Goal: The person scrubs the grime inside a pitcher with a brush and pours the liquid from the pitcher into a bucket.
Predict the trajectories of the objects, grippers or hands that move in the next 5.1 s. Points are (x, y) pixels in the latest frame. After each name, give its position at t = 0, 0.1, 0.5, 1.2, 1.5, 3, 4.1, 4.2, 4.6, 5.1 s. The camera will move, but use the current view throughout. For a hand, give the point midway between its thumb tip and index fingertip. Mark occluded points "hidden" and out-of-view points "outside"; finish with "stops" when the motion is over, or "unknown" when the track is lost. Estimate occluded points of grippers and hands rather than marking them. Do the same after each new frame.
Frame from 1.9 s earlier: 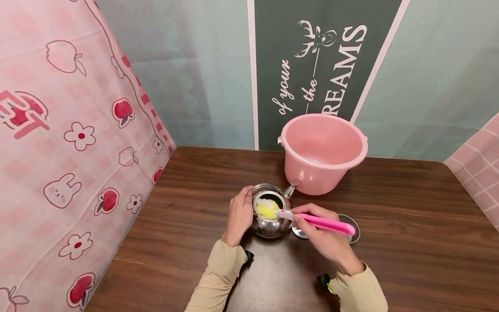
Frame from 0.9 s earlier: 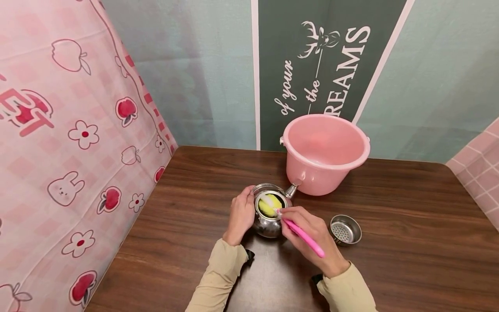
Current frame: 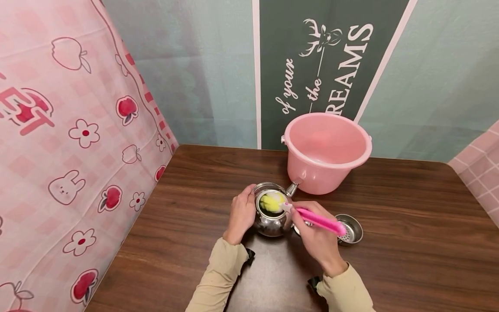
pink-handled sponge brush: (302, 214) (305, 210) (308, 200) (300, 184) (294, 186) (292, 186) (283, 183) (283, 183) (283, 186) (289, 189)
right hand: (297, 210) (301, 206) (307, 196) (299, 184) (292, 187) (294, 189) (284, 185) (283, 186) (284, 191) (290, 194)

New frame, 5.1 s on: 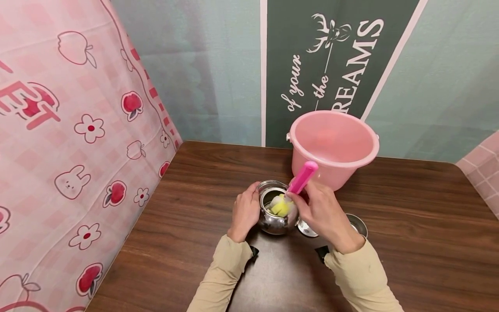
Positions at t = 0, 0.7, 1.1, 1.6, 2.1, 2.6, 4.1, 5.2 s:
pink-handled sponge brush: (294, 188) (293, 184) (297, 180) (296, 179) (296, 175) (287, 175) (295, 205) (313, 196)
right hand: (295, 193) (296, 188) (297, 183) (296, 183) (297, 176) (288, 179) (293, 203) (311, 195)

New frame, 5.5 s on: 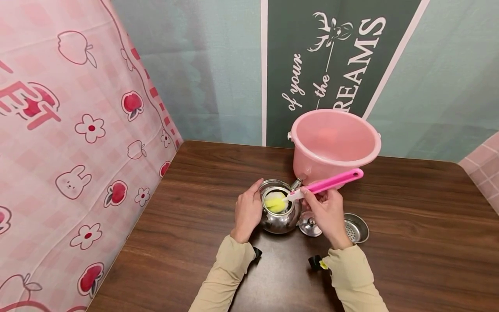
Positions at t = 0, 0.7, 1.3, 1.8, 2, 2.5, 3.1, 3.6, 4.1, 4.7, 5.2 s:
pink-handled sponge brush: (313, 189) (296, 178) (284, 187) (280, 193) (281, 192) (306, 199) (302, 215) (315, 202) (313, 189) (307, 179) (288, 175)
right hand: (310, 190) (294, 182) (285, 194) (282, 200) (285, 199) (302, 200) (298, 211) (312, 196) (311, 184) (306, 176) (286, 180)

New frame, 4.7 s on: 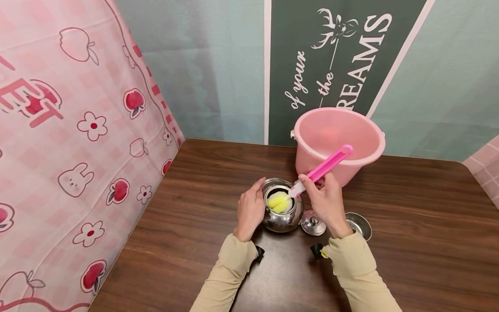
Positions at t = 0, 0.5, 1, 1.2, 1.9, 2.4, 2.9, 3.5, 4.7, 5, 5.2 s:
pink-handled sponge brush: (310, 179) (291, 174) (274, 185) (270, 188) (275, 181) (280, 183) (282, 186) (282, 184) (288, 180) stops
right hand: (309, 175) (289, 179) (272, 193) (270, 198) (275, 187) (281, 189) (286, 193) (284, 192) (285, 184) (284, 180) (285, 178)

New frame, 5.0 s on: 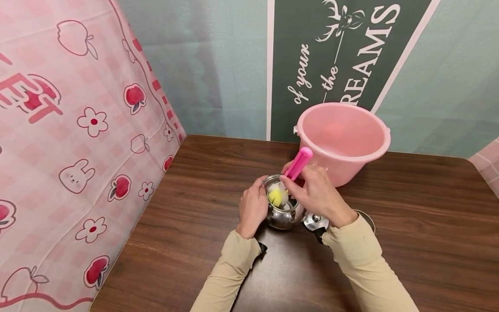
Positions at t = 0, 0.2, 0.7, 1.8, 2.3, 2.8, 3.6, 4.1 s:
pink-handled sponge brush: (291, 176) (291, 174) (295, 174) (304, 182) (300, 183) (293, 178) (297, 172) (304, 176)
right hand: (288, 178) (289, 175) (295, 174) (304, 185) (299, 185) (290, 180) (296, 172) (304, 176)

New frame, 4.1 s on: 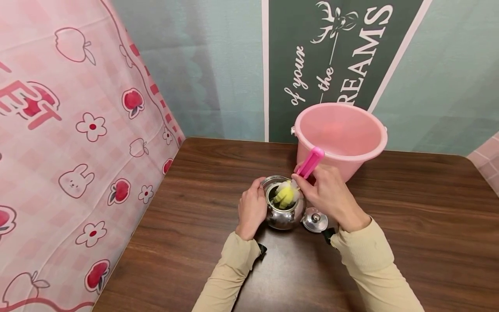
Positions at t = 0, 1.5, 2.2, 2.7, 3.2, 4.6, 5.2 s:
pink-handled sponge brush: (300, 176) (292, 182) (287, 177) (293, 177) (297, 180) (317, 185) (325, 198)
right hand: (301, 177) (291, 182) (286, 175) (293, 175) (299, 179) (314, 185) (323, 194)

